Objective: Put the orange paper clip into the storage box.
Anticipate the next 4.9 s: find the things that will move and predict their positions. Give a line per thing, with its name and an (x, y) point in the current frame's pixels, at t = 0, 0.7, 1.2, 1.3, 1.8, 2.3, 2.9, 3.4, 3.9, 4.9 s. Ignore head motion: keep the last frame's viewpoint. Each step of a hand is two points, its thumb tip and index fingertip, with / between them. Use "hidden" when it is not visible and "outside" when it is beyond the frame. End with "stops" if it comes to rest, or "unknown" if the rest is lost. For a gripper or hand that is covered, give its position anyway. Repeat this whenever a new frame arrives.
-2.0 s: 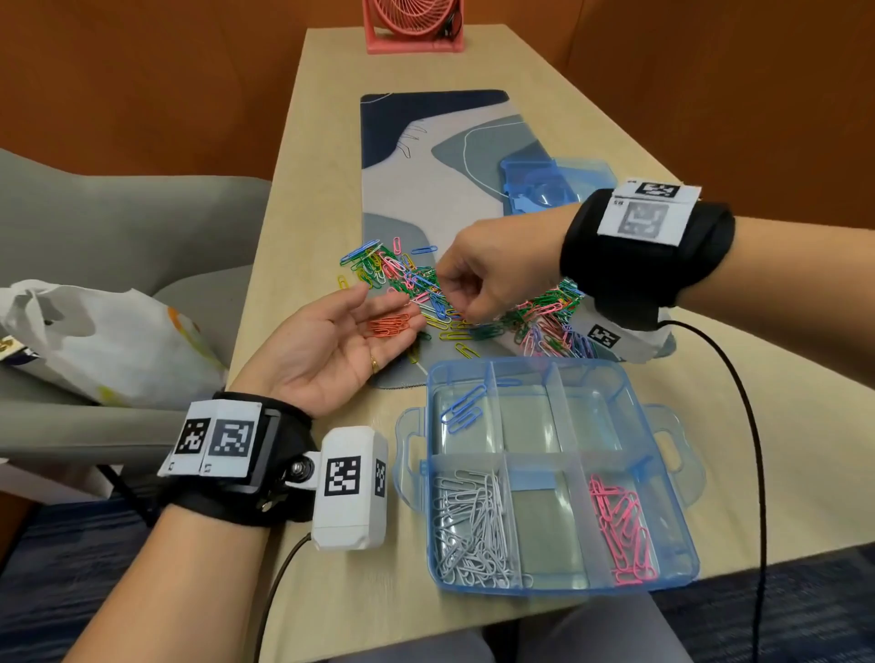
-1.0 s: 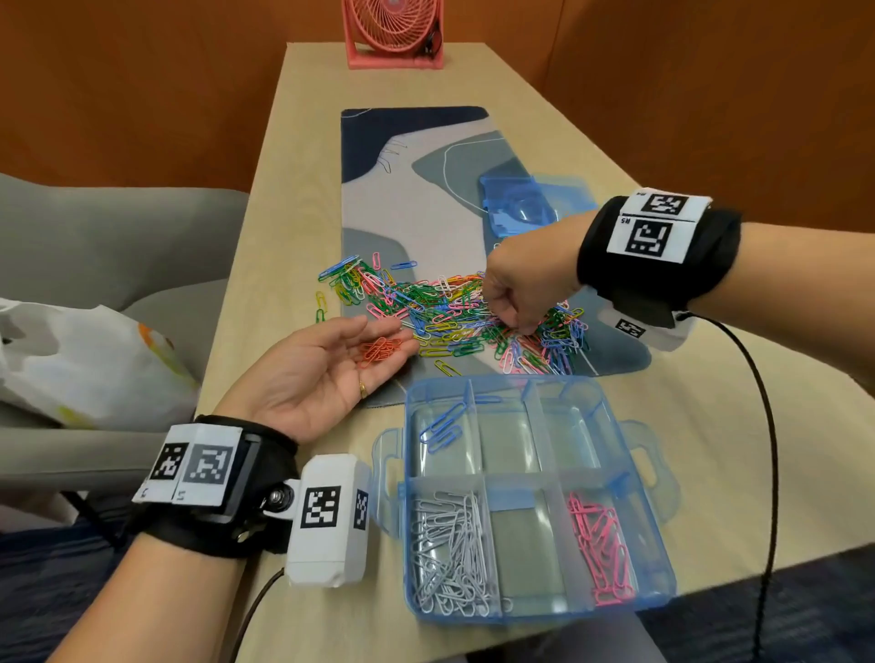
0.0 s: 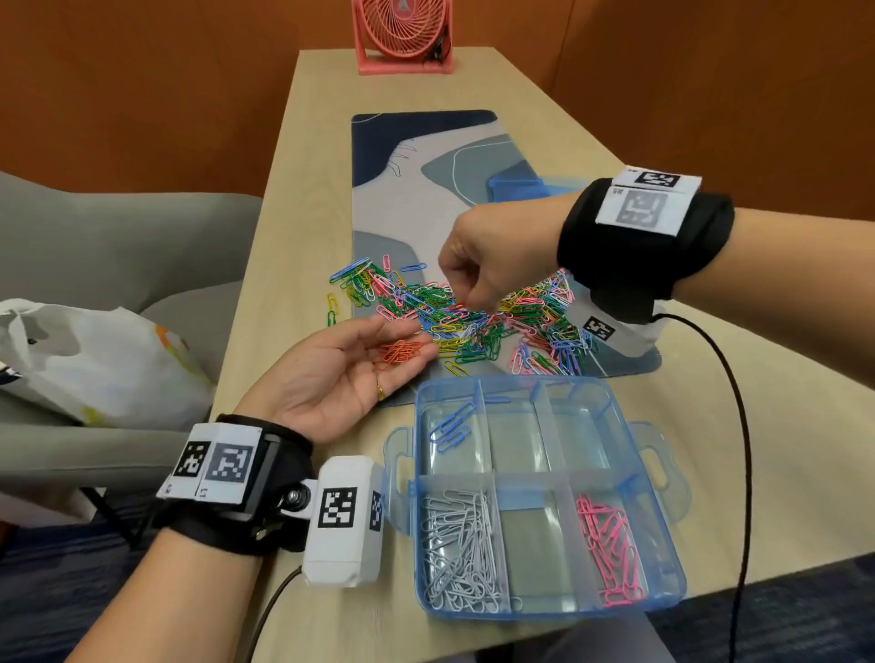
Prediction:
bunch of orange paper clips: (399, 351) (411, 352) (408, 347) (403, 345) (418, 351) (416, 350) (410, 353) (417, 356) (411, 354) (415, 349)
left hand: (388, 317)/(425, 330) (398, 313)/(442, 335) (408, 314)/(435, 332) (396, 318)/(429, 329) (401, 310)/(451, 332) (403, 313)/(453, 333) (396, 317)/(442, 336) (409, 329)/(453, 343) (402, 326)/(445, 340) (403, 314)/(448, 330)
right hand: (477, 300)/(473, 302) (536, 338)/(542, 334) (533, 335)/(537, 336) (533, 336)/(539, 337) (471, 299)/(452, 306) (522, 325)/(514, 330) (506, 303)/(505, 308) (471, 303)/(455, 313) (498, 318)/(491, 315) (448, 314)/(427, 317)

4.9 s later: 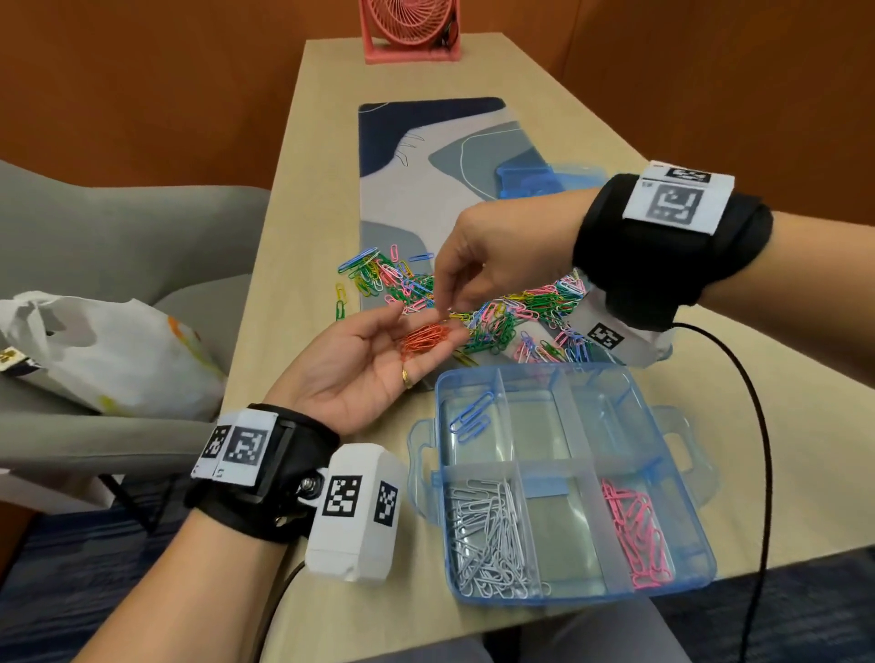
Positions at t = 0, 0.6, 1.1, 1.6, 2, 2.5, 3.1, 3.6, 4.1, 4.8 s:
bunch of orange paper clips: (424, 338) (426, 322) (417, 309) (486, 322) (491, 332) (467, 319) (460, 325) (440, 320) (430, 318) (421, 319)
left hand: (412, 303)/(456, 318) (428, 291)/(458, 303) (433, 282)/(449, 294) (487, 278)/(517, 292) (498, 290)/(524, 306) (468, 276)/(500, 292) (460, 280)/(492, 303) (430, 287)/(465, 302) (428, 303)/(453, 296) (420, 310)/(446, 294)
right hand: (456, 302)/(435, 306) (571, 303)/(562, 301) (569, 300)/(566, 306) (559, 288)/(548, 297) (570, 293)/(560, 296) (569, 299)/(557, 298) (533, 279)/(515, 282) (488, 268)/(474, 276) (507, 260)/(492, 283) (489, 249)/(490, 257)

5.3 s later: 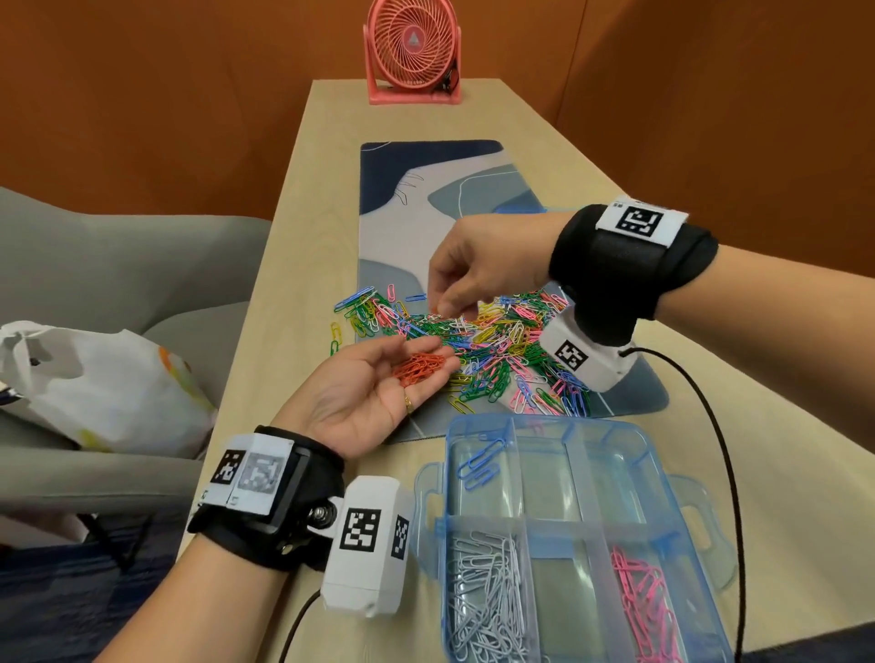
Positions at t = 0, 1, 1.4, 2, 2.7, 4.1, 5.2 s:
left hand: (413, 336)/(448, 348) (400, 330)/(438, 341) (406, 331)/(444, 343) (403, 332)/(442, 342) (405, 335)/(442, 346) (395, 336)/(430, 337) (406, 346)/(434, 343)
right hand: (438, 308)/(433, 312) (476, 298)/(464, 300) (459, 300)/(445, 310) (498, 299)/(486, 311) (469, 308)/(465, 308) (437, 316)/(425, 321) (445, 305)/(439, 309)

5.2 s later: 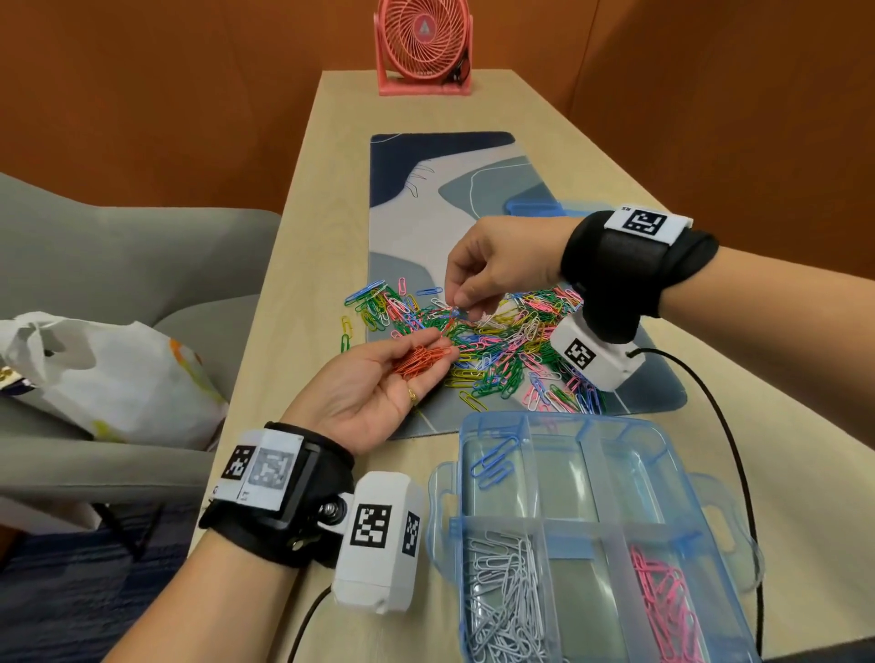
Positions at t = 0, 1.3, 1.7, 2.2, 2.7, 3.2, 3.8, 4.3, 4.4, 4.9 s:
bunch of orange paper clips: (422, 360) (407, 358) (399, 356) (388, 353) (395, 353) (394, 353) (395, 352) (385, 349) stops
left hand: (418, 340)/(446, 338) (417, 334)/(417, 328) (411, 330)/(415, 320) (391, 314)/(407, 316) (400, 331)/(417, 324) (399, 332)/(416, 323) (397, 330)/(416, 323) (387, 327)/(406, 318) (381, 324)/(399, 317) (392, 326)/(409, 320)
right hand: (457, 299)/(451, 303) (446, 320)/(427, 304) (460, 309)/(433, 310) (484, 276)/(465, 294) (492, 288)/(478, 296) (467, 294)/(472, 293) (479, 315)/(486, 316) (443, 311)/(441, 315) (440, 314)/(443, 314) (445, 303)/(445, 296)

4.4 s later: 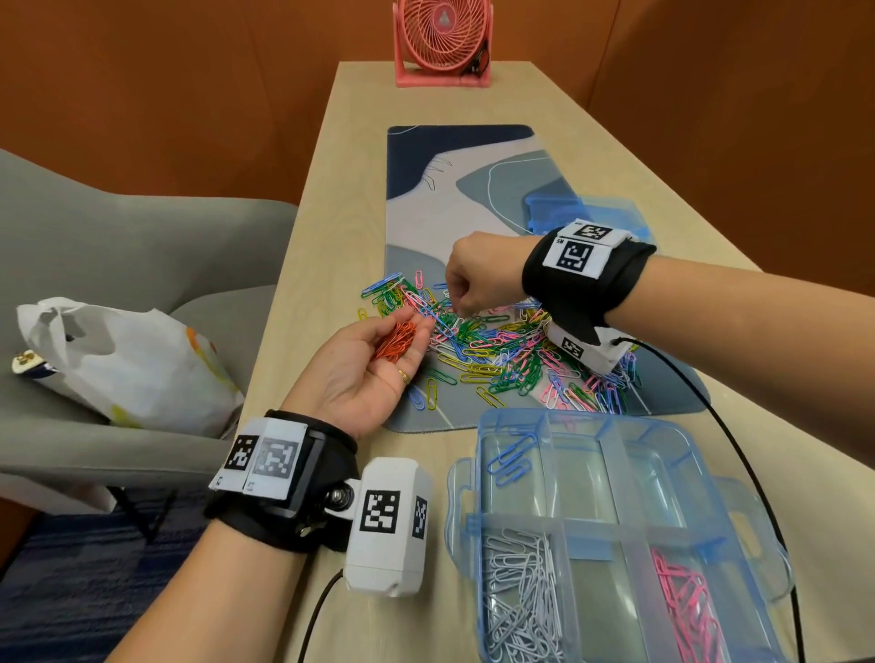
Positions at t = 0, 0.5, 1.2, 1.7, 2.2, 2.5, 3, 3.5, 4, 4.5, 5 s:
bunch of orange paper clips: (396, 340) (402, 343) (393, 339) (372, 336) stops
left hand: (398, 317)/(418, 310) (410, 319)/(427, 313) (400, 321)/(418, 305) (374, 315)/(395, 302) (378, 315)/(396, 305) (379, 315)/(397, 307) (378, 316)/(398, 309) (380, 318)/(399, 308) (378, 316)/(401, 310) (368, 314)/(396, 307) (374, 321)/(396, 307)
right hand: (457, 308)/(460, 308) (463, 297)/(463, 290) (425, 287)/(409, 300) (443, 284)/(423, 311) (427, 289)/(419, 296) (429, 281)/(429, 285) (432, 301)/(436, 297) (429, 290)/(440, 286) (419, 276)/(426, 281) (393, 281)/(389, 291) (428, 275)/(417, 281)

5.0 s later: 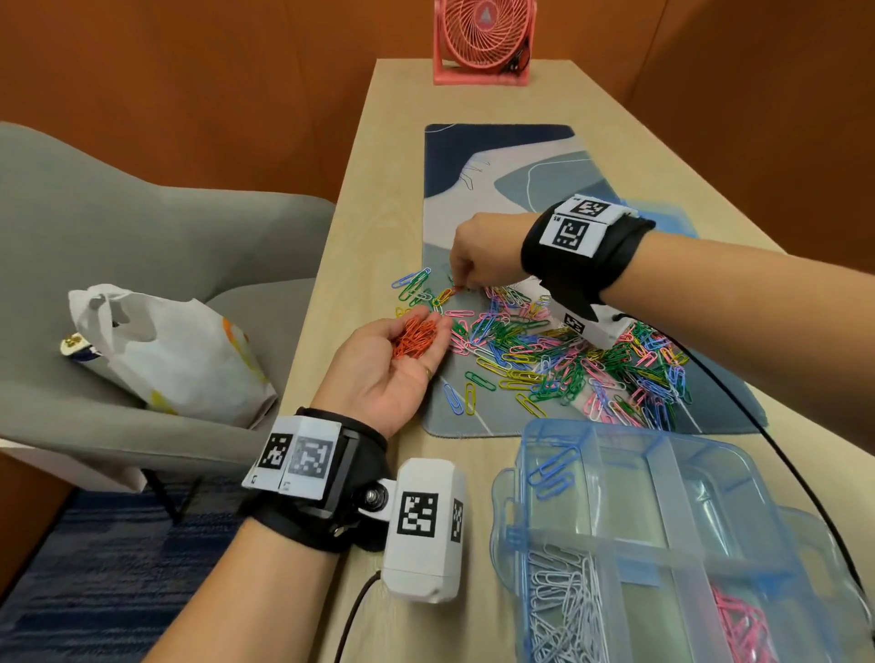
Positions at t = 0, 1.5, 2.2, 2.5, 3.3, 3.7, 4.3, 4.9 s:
bunch of orange paper clips: (416, 336) (466, 358) (476, 367) stops
left hand: (413, 321)/(436, 308) (466, 330)/(498, 334) (477, 338)/(510, 343) (479, 339)/(512, 347) (477, 337)/(509, 343) (477, 337)/(510, 342) (478, 334)/(513, 344) (477, 330)/(517, 346)
right hand: (468, 277)/(455, 282) (563, 266)/(539, 280) (606, 295)/(591, 311) (593, 319)/(603, 311) (569, 282)/(588, 300) (594, 304)/(594, 308) (597, 326)/(598, 318) (526, 306)/(512, 305)

